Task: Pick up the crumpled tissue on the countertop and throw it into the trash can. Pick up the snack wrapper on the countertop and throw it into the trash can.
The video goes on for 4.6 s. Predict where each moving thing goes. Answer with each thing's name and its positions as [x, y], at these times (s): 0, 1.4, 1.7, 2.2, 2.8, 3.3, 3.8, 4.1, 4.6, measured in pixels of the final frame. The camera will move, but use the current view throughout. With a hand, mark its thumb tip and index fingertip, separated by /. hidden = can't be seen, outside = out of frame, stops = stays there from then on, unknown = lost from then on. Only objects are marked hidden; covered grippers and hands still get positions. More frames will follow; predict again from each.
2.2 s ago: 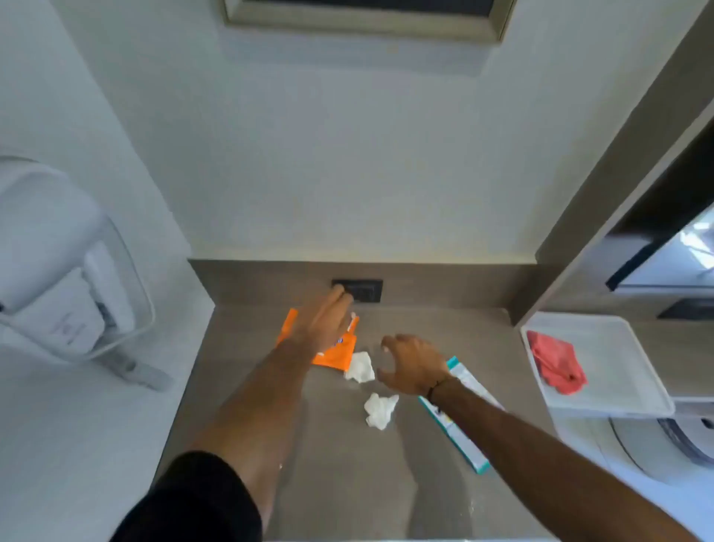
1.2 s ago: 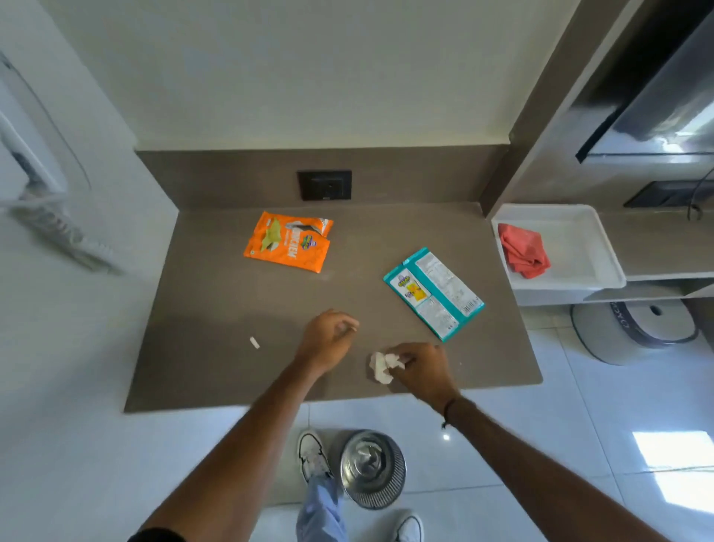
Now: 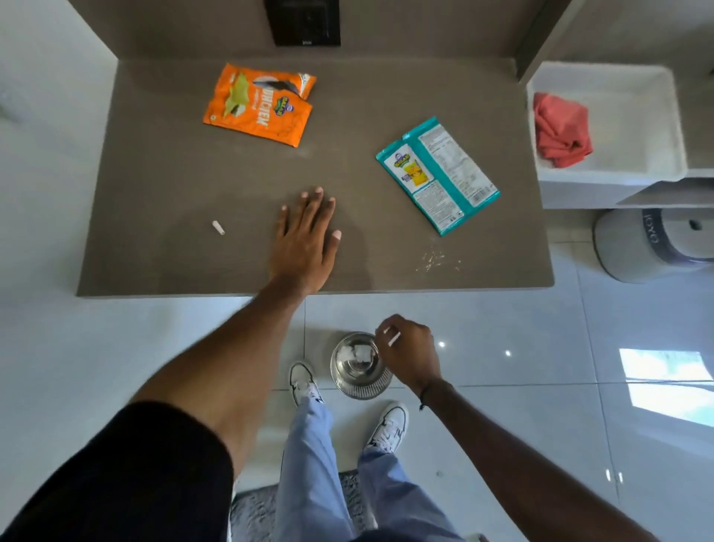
orange snack wrapper: [260, 105] [422, 171] [433, 198] [391, 195] [381, 288] [386, 352] [370, 360] [362, 357] [362, 357]
teal snack wrapper: [437, 175] [437, 175] [448, 176] [377, 218] [353, 299] [360, 350] hidden hidden hidden
left hand: [334, 232]/[328, 201] [389, 136]/[388, 132] [412, 176]/[404, 147] [381, 185]/[386, 171] [330, 283]/[330, 271] [322, 244]/[312, 211] [323, 236]/[313, 201] [321, 236]/[312, 202] [252, 258]/[253, 238]
right hand: [383, 334]/[381, 336] [438, 167]/[451, 171] [453, 198]/[469, 195] [438, 180]/[432, 185] [397, 316]/[399, 290] [388, 358]/[390, 352] [374, 352]/[381, 352] [392, 361]/[388, 358] [340, 282]/[333, 283]

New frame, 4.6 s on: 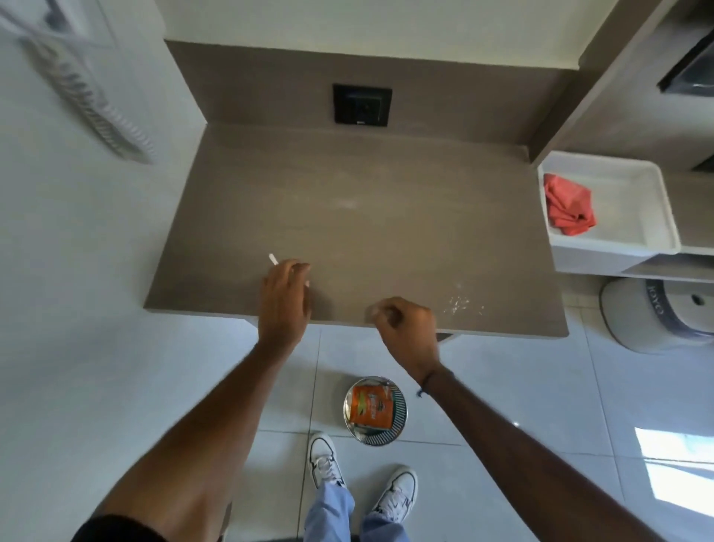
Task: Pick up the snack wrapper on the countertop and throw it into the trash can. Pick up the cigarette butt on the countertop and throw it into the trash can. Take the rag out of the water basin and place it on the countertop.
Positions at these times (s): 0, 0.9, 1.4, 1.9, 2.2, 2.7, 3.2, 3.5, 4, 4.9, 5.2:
white cigarette butt: [273, 259] [326, 270] [395, 390] hidden hidden hidden hidden hidden hidden hidden hidden
red rag: [569, 204] [569, 204] [569, 204] [569, 204] [569, 204] [569, 204] [564, 204] [567, 195] [497, 243] [495, 256] [495, 256]
left hand: [302, 288]/[304, 270] [276, 288]/[253, 263] [356, 276]/[339, 245] [358, 275]/[340, 244] [385, 252]/[365, 242] [545, 177]/[532, 190] [563, 187]/[558, 193] [564, 176]/[553, 167] [512, 217]/[497, 223] [355, 414]/[353, 415] [349, 417]/[336, 411]
right hand: [381, 314]/[374, 314] [329, 277]/[334, 279] [392, 395]/[396, 391] [425, 394]/[423, 390] [483, 315]/[483, 311] [601, 199]/[608, 202] [581, 195]/[584, 206] [584, 185]/[564, 195] [522, 235]/[519, 233] [399, 411]/[407, 414] [397, 418]/[404, 419]

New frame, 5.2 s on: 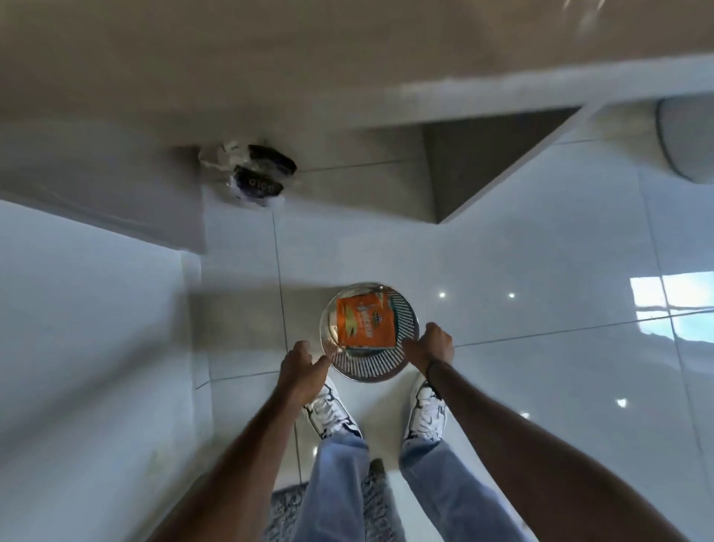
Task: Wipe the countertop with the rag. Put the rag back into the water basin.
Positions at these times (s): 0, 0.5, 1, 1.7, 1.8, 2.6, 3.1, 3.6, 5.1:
orange snack wrapper: [366, 321] [385, 345] [399, 378] [363, 308] [369, 307] [364, 284] [373, 276] [378, 282] outside
round metal trash can: [369, 331] [385, 365] [436, 400] [397, 314] [403, 311] [403, 291] [412, 278] [413, 290] outside
left hand: [330, 354]/[309, 347] [329, 382]/[327, 373] [326, 461]/[319, 450] [309, 338]/[300, 342] [314, 339]/[307, 338] [283, 321]/[267, 319] [289, 293]/[271, 298] [310, 326]/[312, 321] unknown
right hand: [406, 339]/[417, 337] [451, 372]/[449, 382] outside outside outside outside outside [510, 293]/[505, 276] unknown

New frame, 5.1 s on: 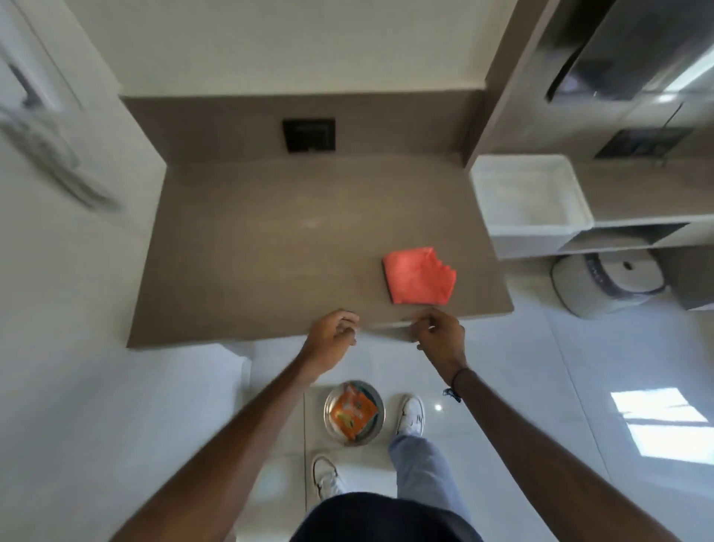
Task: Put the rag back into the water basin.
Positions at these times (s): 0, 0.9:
red rag: [418, 276] [510, 192]
left hand: [354, 329]/[361, 322] [487, 203]/[497, 186]
right hand: [425, 322]/[415, 319] [519, 194]/[520, 188]

